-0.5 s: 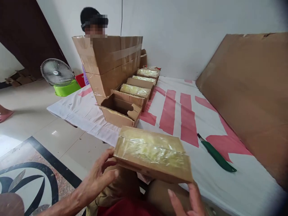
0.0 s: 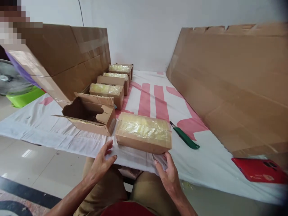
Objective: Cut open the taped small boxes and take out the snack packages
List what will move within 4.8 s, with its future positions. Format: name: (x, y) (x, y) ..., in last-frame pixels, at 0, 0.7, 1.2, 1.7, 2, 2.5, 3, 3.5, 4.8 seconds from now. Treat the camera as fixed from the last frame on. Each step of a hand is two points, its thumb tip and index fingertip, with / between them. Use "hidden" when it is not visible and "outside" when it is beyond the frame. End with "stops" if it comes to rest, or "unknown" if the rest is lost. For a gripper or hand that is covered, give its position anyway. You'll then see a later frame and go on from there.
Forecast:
green utility knife: (185, 137) (185, 137) (185, 137) (185, 137) (185, 137) (185, 137) (185, 137) (180, 133) (185, 131)
left hand: (116, 154)/(113, 141) (120, 149)/(116, 140) (121, 128)/(120, 123) (120, 131)/(120, 124) (120, 129)/(120, 123) (122, 120)/(121, 116) (122, 122)/(119, 112) (122, 122)/(125, 117) (121, 122)/(125, 116)
right hand: (156, 158)/(160, 149) (158, 160)/(162, 154) (159, 161)/(160, 154) (159, 160)/(161, 154) (158, 160)/(160, 156) (158, 161)/(161, 155) (160, 160)/(160, 154) (181, 137)/(182, 132) (186, 128)/(183, 128)

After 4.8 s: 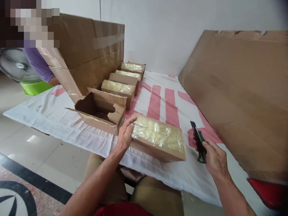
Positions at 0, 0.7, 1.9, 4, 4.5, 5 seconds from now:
small cardboard box with yellow tape: (158, 139) (155, 139) (159, 140) (147, 143) (148, 137) (150, 134)
green utility knife: (199, 143) (174, 134) (228, 141) hidden hidden hidden
left hand: (133, 124)/(137, 119) (132, 130)/(136, 119) (132, 130)/(132, 117) (133, 137)/(133, 134) (133, 139)/(133, 132) (142, 146)/(132, 123)
right hand: (201, 139)/(197, 139) (176, 134)/(166, 128) (227, 141)/(220, 139) (151, 135)/(149, 129) unknown

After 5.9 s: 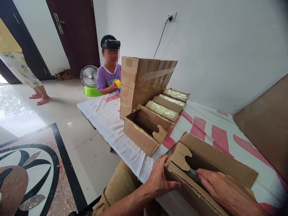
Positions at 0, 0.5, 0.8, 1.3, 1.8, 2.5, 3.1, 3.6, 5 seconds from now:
small cardboard box with yellow tape: (207, 179) (208, 178) (206, 177) (205, 185) (203, 172) (205, 170) stops
white Super Meal snack packages: (194, 175) (198, 174) (199, 173) (219, 178) outside hidden (212, 214) (194, 208) (135, 142)
left hand: (183, 191)/(170, 155) (183, 189)/(170, 155) (183, 189)/(169, 155) (180, 184)/(169, 158) (182, 176)/(171, 153) (196, 196)/outside (183, 198)/(165, 163) (154, 184)/(147, 161) (128, 144)/(122, 135)
right hand: (200, 173)/(201, 184) (206, 174)/(204, 183) (210, 175)/(206, 183) (245, 177)/(231, 181) outside unknown

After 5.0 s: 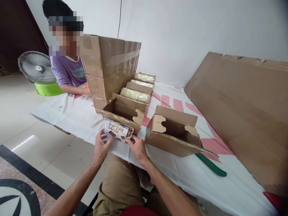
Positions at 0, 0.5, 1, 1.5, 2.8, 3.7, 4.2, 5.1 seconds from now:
white Super Meal snack packages: (119, 131) (119, 130) (119, 130) (121, 123) (125, 115) (129, 121) (125, 116) (125, 119)
open empty cardboard box: (125, 113) (125, 113) (125, 112) (128, 107) (128, 102) stops
left hand: (112, 136)/(104, 129) (112, 133)/(107, 128) (116, 133)/(109, 127) (117, 127)/(112, 123) (122, 120)/(117, 115) (130, 131)/(130, 125) (121, 119)/(117, 114) (119, 128)/(113, 120)
right hand: (126, 139)/(126, 138) (127, 139)/(128, 140) (127, 138)/(128, 141) (129, 132)/(129, 133) (133, 125)/(134, 124) (172, 176)/(165, 175) (132, 128)/(134, 121) (135, 153)/(131, 147)

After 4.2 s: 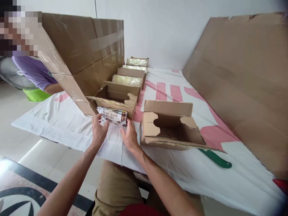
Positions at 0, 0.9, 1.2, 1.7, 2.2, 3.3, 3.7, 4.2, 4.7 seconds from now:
small cardboard box with yellow tape: (170, 127) (170, 127) (170, 127) (174, 134) (101, 140) (101, 129) (102, 130) (103, 130) (105, 127)
left hand: (109, 120)/(104, 115) (107, 131)/(100, 122) (130, 148)/(128, 137) (159, 149)/(146, 130) unknown
right hand: (122, 128)/(124, 119) (126, 156)/(121, 150) (184, 188)/(177, 190) (193, 156)/(193, 144) (133, 168)/(132, 148) (123, 173)/(120, 156) (127, 175)/(122, 156) (127, 170)/(122, 151) (127, 163)/(124, 144)

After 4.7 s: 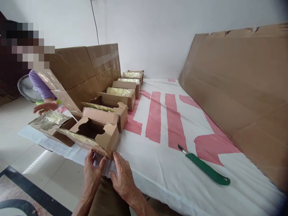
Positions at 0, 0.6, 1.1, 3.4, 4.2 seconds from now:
small taped box with torn corrugated top: (53, 127) (53, 127) (53, 127) outside (160, 164)
left hand: (104, 155)/(93, 148) (106, 150)/(96, 144) (100, 156)/(93, 146) outside/(64, 202) (114, 159)/(117, 149)
right hand: (114, 174)/(112, 153) (115, 171)/(112, 154) (117, 171)/(112, 156) outside (181, 189)/(182, 176)

